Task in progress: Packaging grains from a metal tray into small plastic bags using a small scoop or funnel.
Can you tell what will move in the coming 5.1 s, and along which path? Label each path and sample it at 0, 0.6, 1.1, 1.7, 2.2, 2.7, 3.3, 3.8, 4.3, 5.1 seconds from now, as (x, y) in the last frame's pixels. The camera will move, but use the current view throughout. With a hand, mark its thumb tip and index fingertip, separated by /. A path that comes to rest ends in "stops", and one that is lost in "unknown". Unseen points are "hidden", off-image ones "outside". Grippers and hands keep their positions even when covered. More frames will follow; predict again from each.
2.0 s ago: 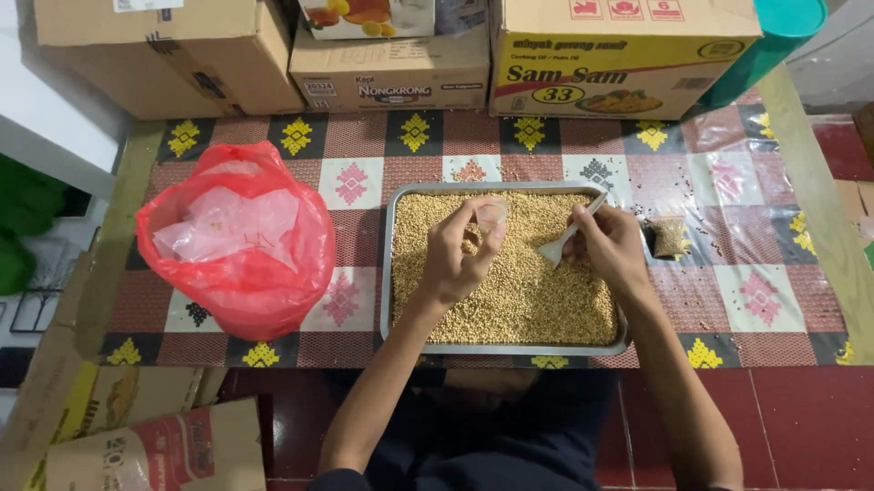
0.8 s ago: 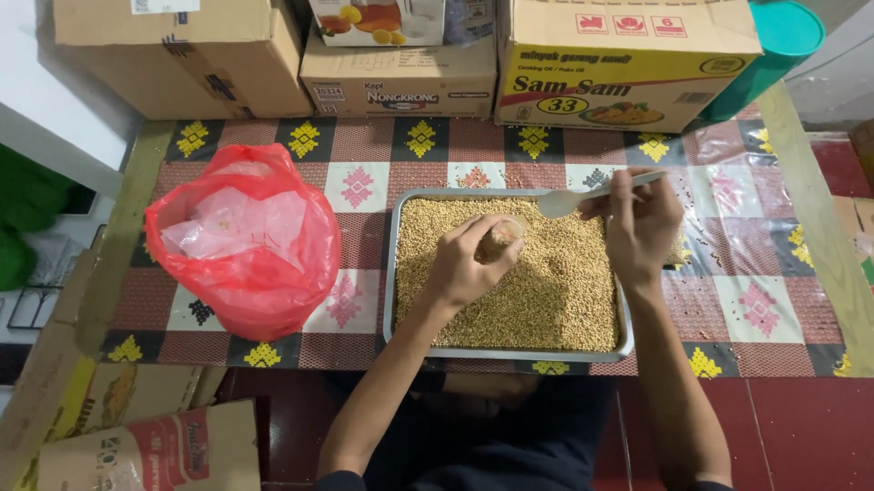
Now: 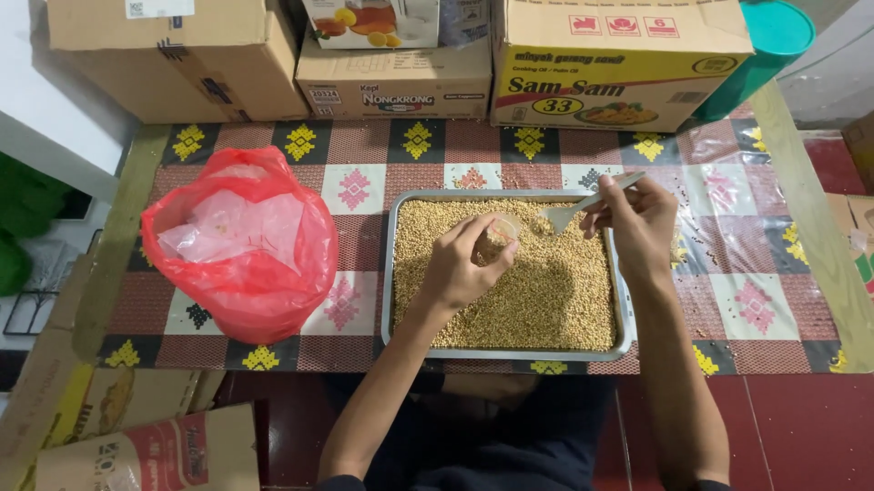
white plastic spoon: (584, 205) (565, 201) (559, 206) (551, 232) hidden hidden hidden hidden hidden hidden
small clear zip bag: (497, 237) (499, 241) (499, 242) (499, 238) (505, 238) (517, 235) (514, 244) (519, 251) (520, 246) (526, 251)
left hand: (517, 250)/(504, 225) (524, 252)/(510, 226) (526, 252)/(510, 225) (524, 248)/(508, 226) (522, 253)/(509, 224) (512, 241)/(518, 221) (520, 243)/(520, 235) (517, 240)/(520, 242) (514, 237)/(527, 229) (526, 243)/(526, 245)
right hand: (604, 179)/(599, 185) (586, 176)/(582, 184) (582, 183)/(578, 193) (542, 233)/(549, 226) (528, 234)/(531, 235) (538, 228)/(542, 234) (528, 241)/(533, 240) (532, 240)/(537, 242) (538, 239)/(543, 241) (536, 246)/(539, 245)

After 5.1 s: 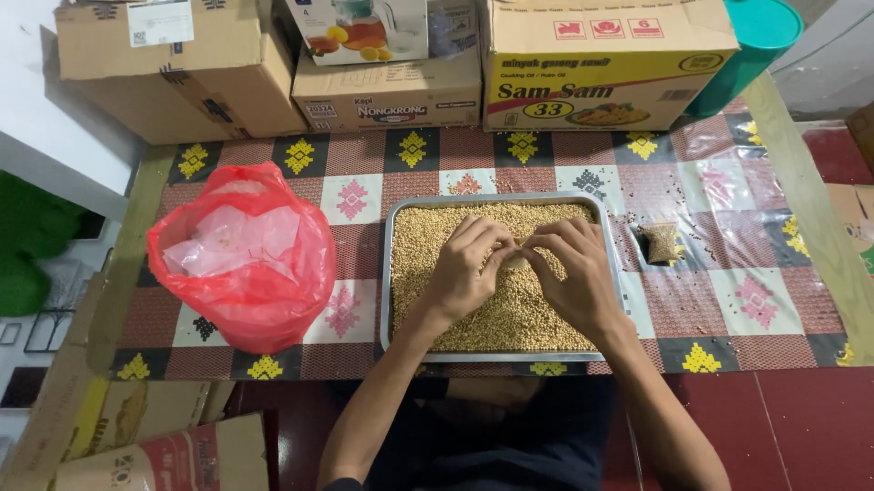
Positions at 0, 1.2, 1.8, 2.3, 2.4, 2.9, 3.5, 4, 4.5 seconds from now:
small clear zip bag: (515, 255) (517, 260) (522, 263) (519, 266) (519, 265) (520, 270) (525, 278) (530, 281) (635, 269)
left hand: (515, 247)/(515, 250) (513, 258)/(513, 255) (514, 262)/(517, 261) (517, 259)/(516, 264) (514, 256)/(516, 260) (507, 261)/(523, 261) (505, 271)/(528, 260) (516, 274)/(527, 259) (432, 265)/(438, 243)
right hand: (524, 250)/(527, 250) (521, 253)/(523, 254) (526, 255)/(531, 259) (526, 265)/(529, 264) (526, 264)/(529, 263) (533, 266)/(536, 268) (543, 270)/(541, 275) (550, 276)/(549, 276) (653, 249)/(645, 252)

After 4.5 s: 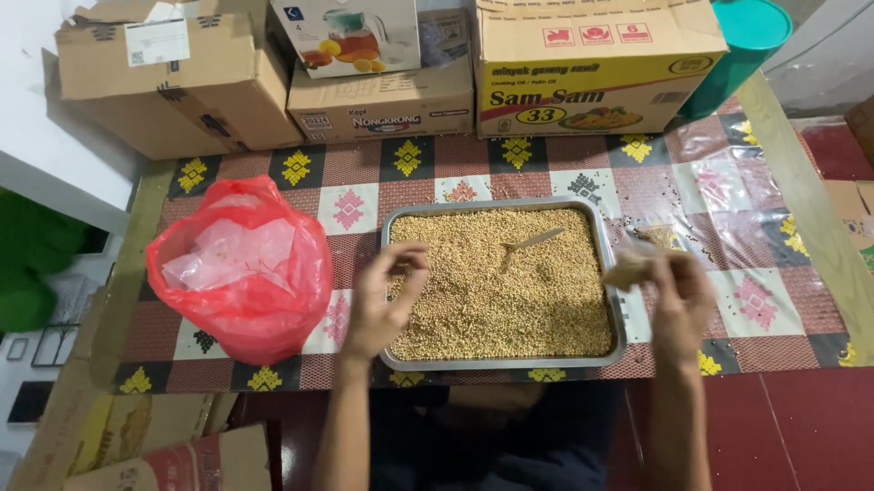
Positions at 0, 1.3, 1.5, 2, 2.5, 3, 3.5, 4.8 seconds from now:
small clear zip bag: (630, 270) (656, 279) stops
small clear zip bag: hidden (467, 281) (498, 293) (516, 280) (495, 279) (499, 285) (513, 272) (497, 276)
left hand: (427, 271)/(432, 249) (442, 275)/(448, 253) (488, 288)/(495, 262) (524, 337)/(499, 246) (518, 308)/(510, 263) (514, 309)/(517, 263) (491, 277)/(487, 250) (511, 293)/(512, 259)
right hand: (648, 250)/(640, 253) (534, 292)/(530, 269) (515, 295)/(511, 295) (549, 276)/(537, 279) (512, 298)/(499, 284) (518, 292)/(521, 280) (533, 285)/(542, 273) (533, 274)/(537, 265)

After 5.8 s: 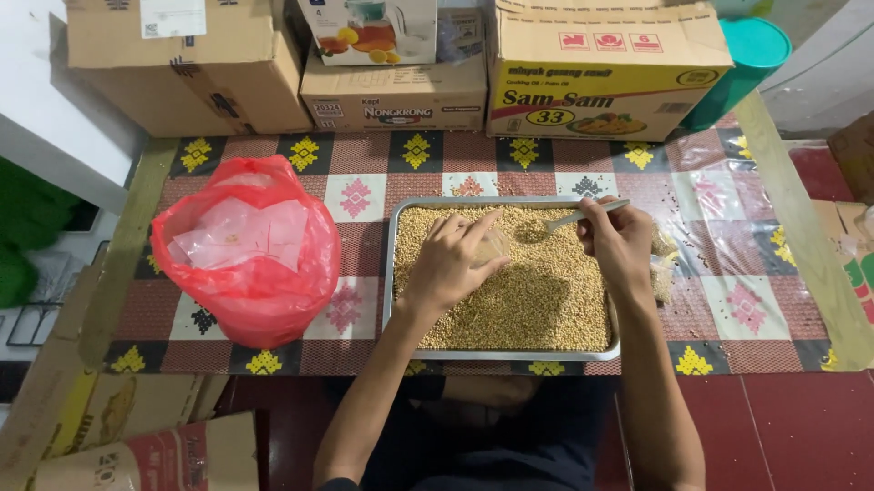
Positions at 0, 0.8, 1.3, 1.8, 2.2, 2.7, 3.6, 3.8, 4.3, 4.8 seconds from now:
white plastic spoon: (580, 215) (553, 219) (556, 218) (570, 204) (549, 214) (608, 220) (563, 202) (547, 209) (528, 222) (538, 217)
small clear zip bag: (488, 247) (501, 237) (498, 235) (496, 241) (506, 243) (498, 241) (499, 249) (503, 245) (498, 249) (499, 240)
left hand: (504, 263)/(498, 217) (513, 252)/(508, 222) (513, 242)/(512, 215) (518, 247)/(509, 208) (525, 254)/(519, 211) (518, 253)/(506, 211) (527, 254)/(517, 209) (522, 257)/(515, 211) (513, 251)/(514, 216) (517, 253)/(506, 211)
right hand: (587, 202)/(581, 221) (540, 220)/(537, 215) (545, 229)/(555, 213) (563, 205)/(574, 193) (534, 216)/(553, 205) (609, 222)/(627, 203) (558, 200)/(579, 176) (544, 210)/(568, 184) (512, 230)/(532, 210) (526, 221)/(550, 204)

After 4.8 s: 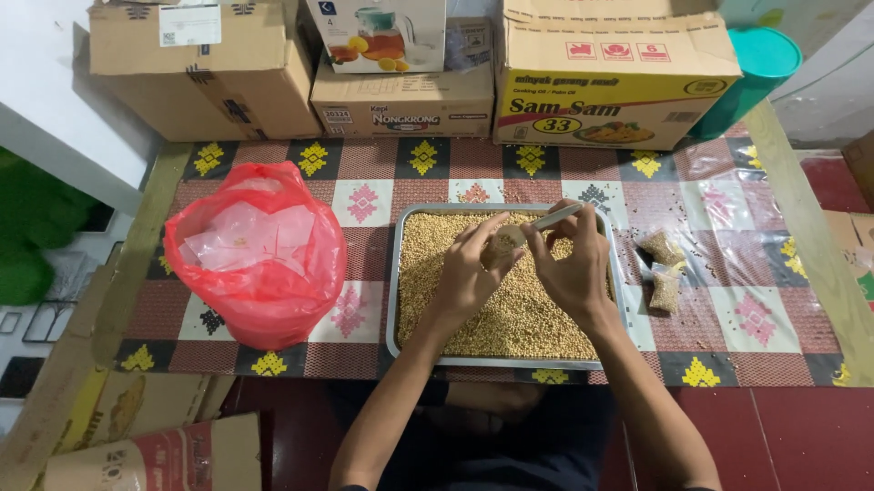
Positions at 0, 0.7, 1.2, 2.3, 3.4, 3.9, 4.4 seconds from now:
white plastic spoon: (539, 225) (547, 237) (559, 228) stops
small clear zip bag: (503, 247) (499, 249) (504, 248) (506, 260) (510, 256) (512, 259) (517, 261)
left hand: (520, 260)/(509, 218) (522, 252)/(511, 212) (530, 255)/(515, 214) (505, 255)/(510, 246) (507, 253)/(511, 250) stops
right hand: (529, 228)/(553, 212) (544, 240)/(553, 225) (554, 239)/(567, 229) (521, 256)/(521, 250) (514, 251)/(517, 251) (517, 253)/(520, 254) (527, 253)/(529, 253)

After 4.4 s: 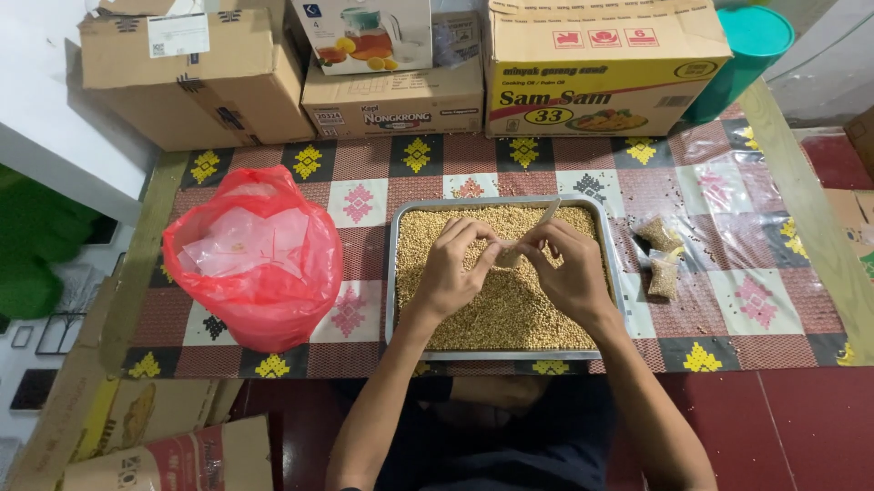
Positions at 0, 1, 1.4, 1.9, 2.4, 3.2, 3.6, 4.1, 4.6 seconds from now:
small clear zip bag: (508, 254) (519, 263) (507, 278) (653, 233) (630, 255) stops
small clear zip bag: hidden hidden hidden hidden (283, 254) (502, 267) stops
left hand: (497, 244)/(498, 247) (512, 260)/(514, 259) (507, 268)/(505, 266) (306, 231)/(303, 224) (283, 272)/(291, 254) (509, 259)/(500, 247) (487, 263)/(483, 255) (481, 280)/(484, 266) (506, 287)/(519, 253)
right hand: (520, 245)/(522, 246) (523, 262)/(526, 255) (521, 273)/(517, 274) (656, 240)/(669, 241) (678, 245)/(684, 242) (516, 281)/(513, 282) (528, 277)/(529, 285) (541, 271)/(540, 276) (521, 273)/(522, 276)

